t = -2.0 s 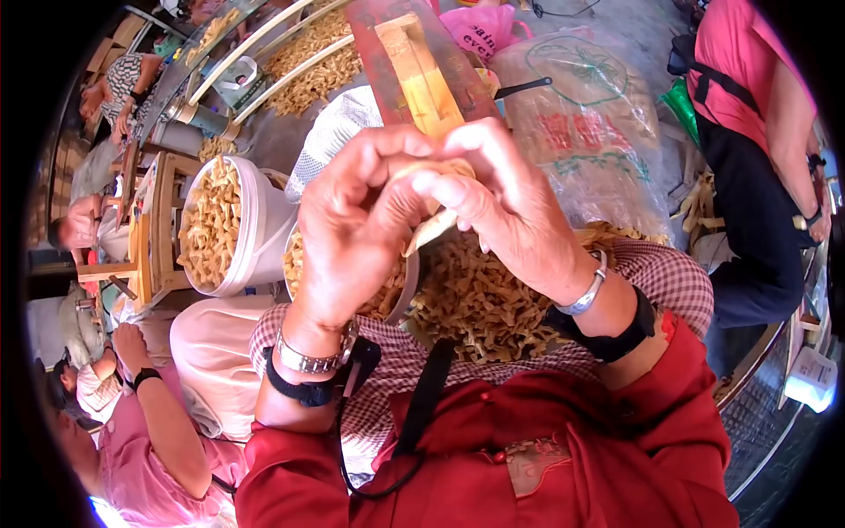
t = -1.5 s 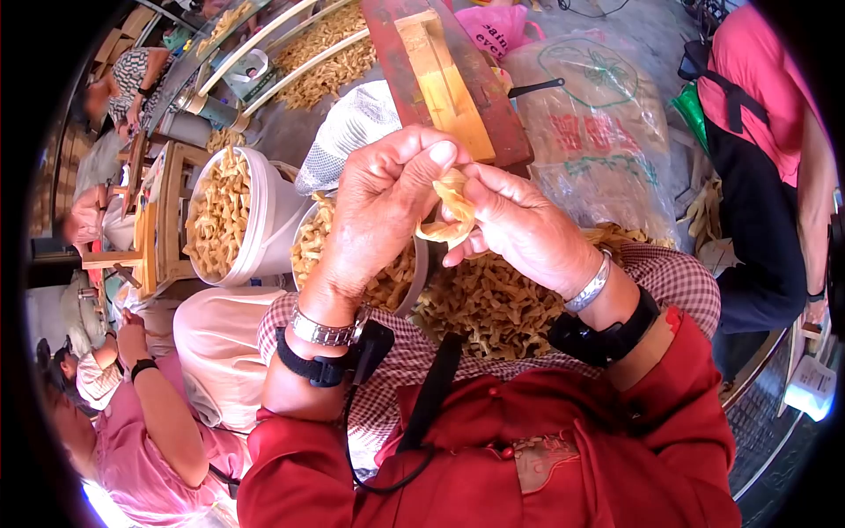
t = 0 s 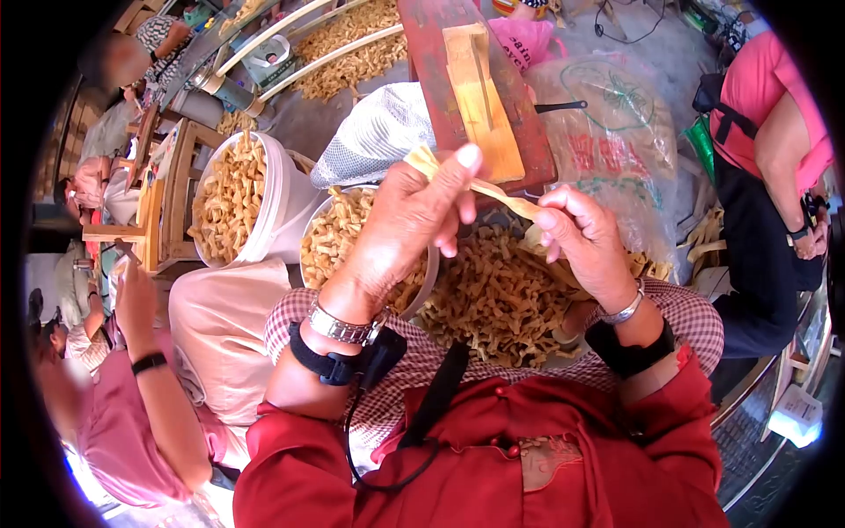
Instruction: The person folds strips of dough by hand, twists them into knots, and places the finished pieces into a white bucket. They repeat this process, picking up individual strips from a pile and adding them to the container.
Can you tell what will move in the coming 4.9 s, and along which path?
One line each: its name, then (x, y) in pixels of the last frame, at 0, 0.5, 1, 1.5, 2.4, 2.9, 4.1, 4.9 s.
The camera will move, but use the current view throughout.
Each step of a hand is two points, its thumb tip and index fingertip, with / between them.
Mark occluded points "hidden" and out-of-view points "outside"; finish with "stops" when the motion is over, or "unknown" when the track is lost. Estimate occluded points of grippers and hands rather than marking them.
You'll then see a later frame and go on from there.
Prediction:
pale yellow dough strip: (491, 191) (493, 185) (491, 86) (523, 236) (509, 258) (489, 230) (497, 219) (504, 114)
left hand: (465, 146)/(486, 177) (456, 137)/(455, 149) (460, 64)/(457, 85) (491, 267)/(492, 267) (498, 245)/(512, 226) (487, 221)/(501, 182) (421, 142)/(485, 174) (439, 90)/(447, 100)
right hand: (538, 213)/(537, 219) (536, 205)/(541, 220) (530, 93)/(542, 97) (466, 293)/(471, 282) (512, 232)/(513, 257) (513, 222)/(497, 224) (560, 239)/(560, 251) (555, 133)/(560, 144)

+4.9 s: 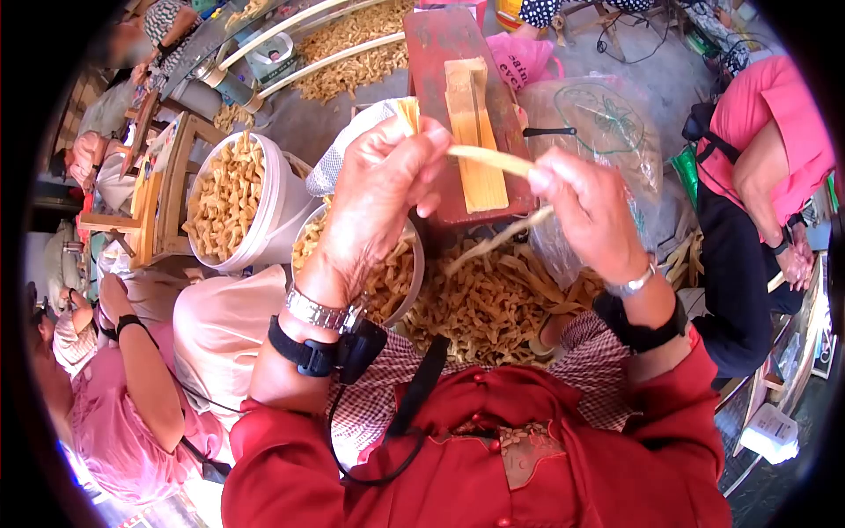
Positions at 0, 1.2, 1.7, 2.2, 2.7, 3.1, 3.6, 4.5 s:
pale yellow dough strip: (494, 158) (467, 299) (500, 264) (489, 246) (486, 272) (479, 229) (474, 230) (496, 147)
left hand: (438, 134)/(444, 143) (514, 252)/(515, 267) (486, 235)/(494, 227) (497, 247)/(508, 204) (487, 216)/(523, 237) (418, 171)/(466, 189) (464, 195)/(470, 207) (448, 120)/(445, 143)
right hand: (538, 178)/(542, 185) (453, 341)/(461, 331) (509, 228)/(498, 246) (516, 240)/(497, 239) (516, 245)/(512, 220) (521, 248)/(528, 252) (494, 251)/(492, 252) (537, 154)/(548, 157)

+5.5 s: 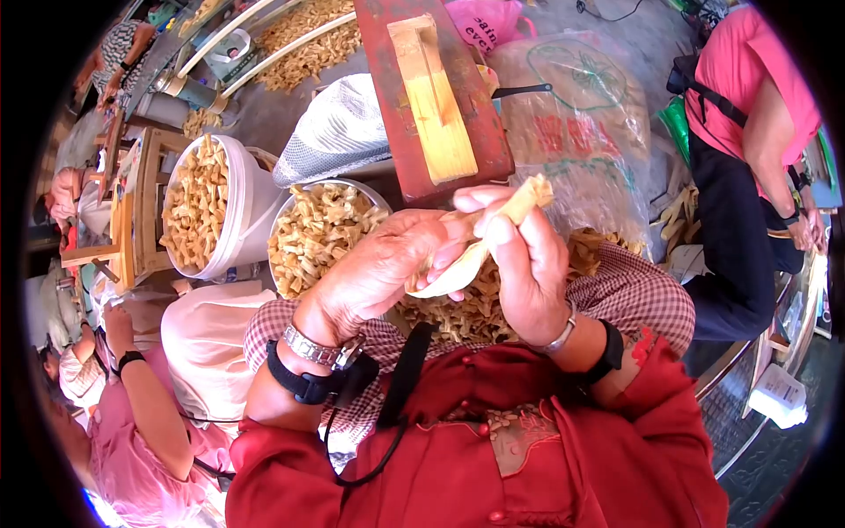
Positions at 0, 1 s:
pale yellow dough strip: (475, 253) (458, 233)
left hand: (457, 218)/(452, 261) (458, 245)/(479, 185)
right hand: (496, 218)/(478, 208) (489, 205)/(454, 216)

